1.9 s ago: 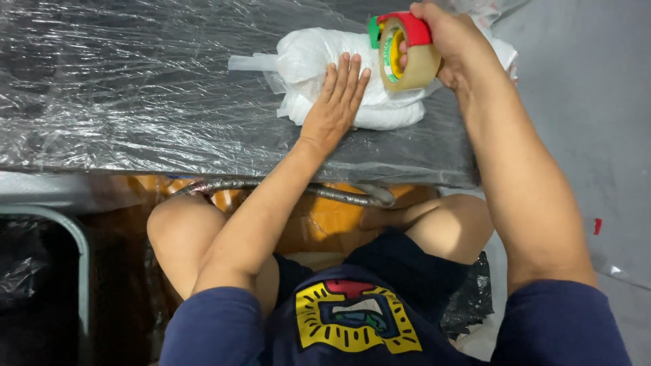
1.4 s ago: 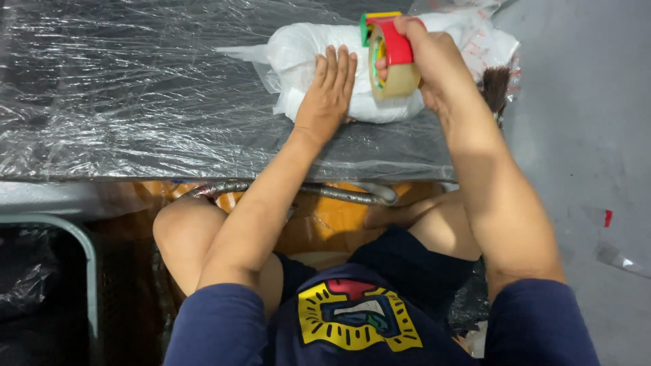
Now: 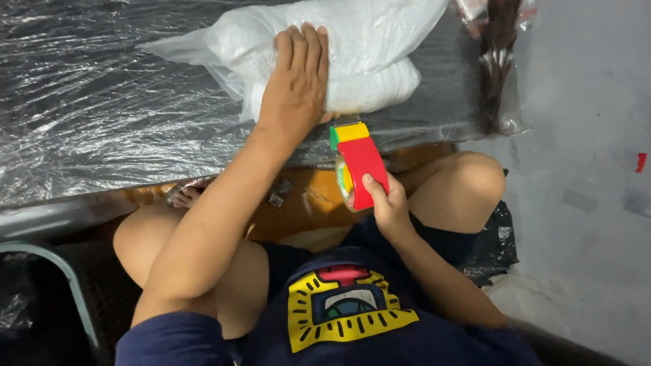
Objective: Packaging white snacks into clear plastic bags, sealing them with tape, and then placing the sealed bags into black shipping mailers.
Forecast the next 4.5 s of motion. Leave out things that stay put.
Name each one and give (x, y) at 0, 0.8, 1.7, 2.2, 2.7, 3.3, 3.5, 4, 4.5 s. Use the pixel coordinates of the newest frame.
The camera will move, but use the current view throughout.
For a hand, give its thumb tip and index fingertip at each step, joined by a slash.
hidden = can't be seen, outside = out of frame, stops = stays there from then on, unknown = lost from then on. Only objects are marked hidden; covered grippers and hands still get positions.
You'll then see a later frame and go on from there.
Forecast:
white bundle in clear plastic bag: (334, 55) (337, 58) (343, 59) (342, 56) (338, 52) (340, 57) (338, 59) (340, 62) (349, 40)
red and yellow tape dispenser: (359, 166) (356, 163) (364, 159) (431, 154) (457, 68) (465, 72) stops
left hand: (329, 107)/(312, 25) (354, 116)/(318, 36) (358, 108)/(323, 40) (355, 113)/(323, 41) (349, 115)/(321, 40) (352, 114)/(321, 44) (351, 116)/(320, 45) (352, 114)/(321, 36) (364, 99)/(323, 6)
right hand: (369, 180)/(357, 176) (362, 175)/(352, 169) (367, 141)/(355, 155) (433, 172)/(432, 175) (440, 84)/(463, 86) (359, 36)/outside (342, 13)/outside (324, 10)/(330, 1) (351, 118)/(370, 27)

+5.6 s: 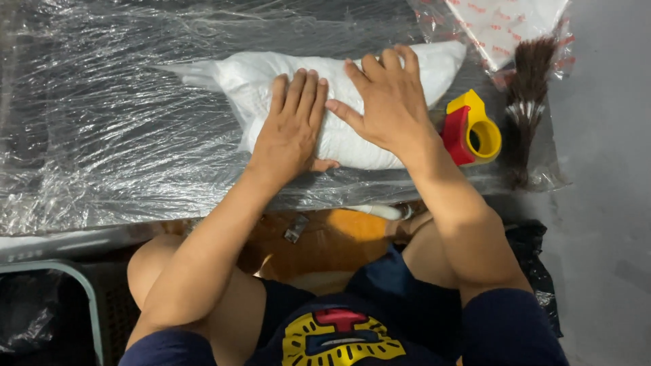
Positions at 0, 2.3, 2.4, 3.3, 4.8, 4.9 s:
white bundle in clear plastic bag: (334, 100) (299, 93) (339, 114) (331, 157) (294, 113) (291, 112)
black shipping mailer: hidden (501, 273) (511, 295) (309, 67) (143, 72) (151, 71)
left hand: (336, 166)/(316, 78) (278, 150)/(282, 130) (300, 146)/(292, 69) (303, 146)/(268, 78) (212, 125)/(181, 121) (222, 132)/(188, 117)
right hand: (326, 100)/(347, 57) (519, 296)/(526, 292) (535, 312)/(541, 314) outside (321, 168)/(333, 81) (317, 175)/(333, 79)

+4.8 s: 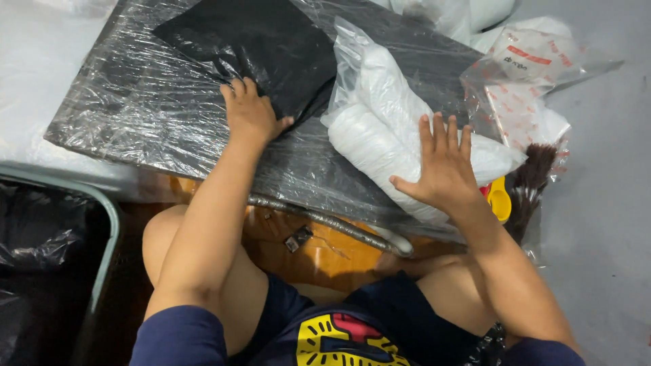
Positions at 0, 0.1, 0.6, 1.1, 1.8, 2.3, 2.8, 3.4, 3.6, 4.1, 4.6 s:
white bundle in clear plastic bag: (395, 130) (394, 128) (398, 131) (406, 137) (378, 214) (378, 188) (366, 187) (399, 161) (395, 163) (402, 184) (397, 197)
black shipping mailer: (256, 51) (259, 53) (263, 57) (272, 59) (309, 51) (321, 37) (333, 24) (439, 48) (430, 52) (461, 78) (442, 94)
left hand: (292, 116)/(261, 102) (293, 126)/(267, 101) (284, 108)/(278, 105) (279, 86)/(269, 79) (315, 77)/(301, 72) (338, 105)/(343, 92) (355, 103)/(357, 88) (394, 128)/(364, 67) (392, 114)/(348, 48) (396, 162)/(383, 76) (373, 178)/(375, 115)
right hand: (389, 184)/(424, 119) (384, 188)/(426, 117) (398, 183)/(438, 110) (423, 184)/(457, 119) (435, 253)/(409, 191) (414, 195)/(417, 167) (386, 206)/(411, 156) (377, 169)/(465, 135) (370, 167)/(450, 143) (491, 164)/(507, 124) (435, 185)/(451, 162)

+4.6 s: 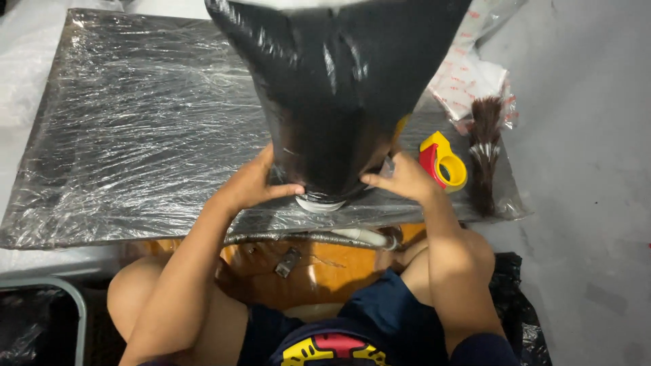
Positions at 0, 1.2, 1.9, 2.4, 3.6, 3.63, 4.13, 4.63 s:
white bundle in clear plastic bag: (323, 204) (324, 204) (322, 175) (320, 175) (313, 176) (313, 176) (322, 183) (315, 184)
black shipping mailer: (338, 94) (336, 101) (306, 101) (304, 101) (301, 105) (301, 105) (305, 107) (314, 108)
left hand: (299, 192)/(284, 133) (315, 171)/(284, 144) (294, 148)/(261, 146) (304, 170)/(277, 130) (298, 158)/(284, 143) (298, 158)/(284, 144) (306, 168)/(293, 153) (282, 138)/(246, 126)
right hand: (367, 179)/(380, 151) (369, 151)/(371, 146) (352, 146)/(368, 154) (370, 178)/(362, 149) (343, 172)/(347, 160) (344, 171)/(347, 161) (364, 158)/(360, 167) (351, 150)/(367, 159)

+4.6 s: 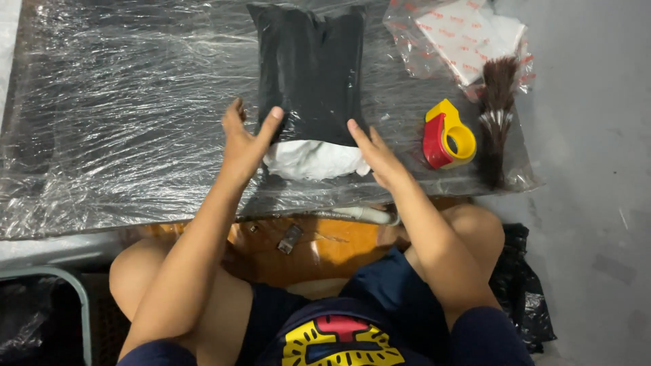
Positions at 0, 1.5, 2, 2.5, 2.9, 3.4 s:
white bundle in clear plastic bag: (315, 160) (329, 166) (329, 166) (329, 166) (329, 166) hidden
black shipping mailer: (310, 75) (319, 98) stops
black shipping mailer: hidden (482, 269) (491, 276) (572, 229) (489, 109) (318, 112)
right hand: (354, 121)/(372, 129) (486, 273)/(497, 274) (493, 276)/(498, 277) (620, 272)/(631, 269) (544, 152)/(558, 135) (305, 220)/(300, 181)

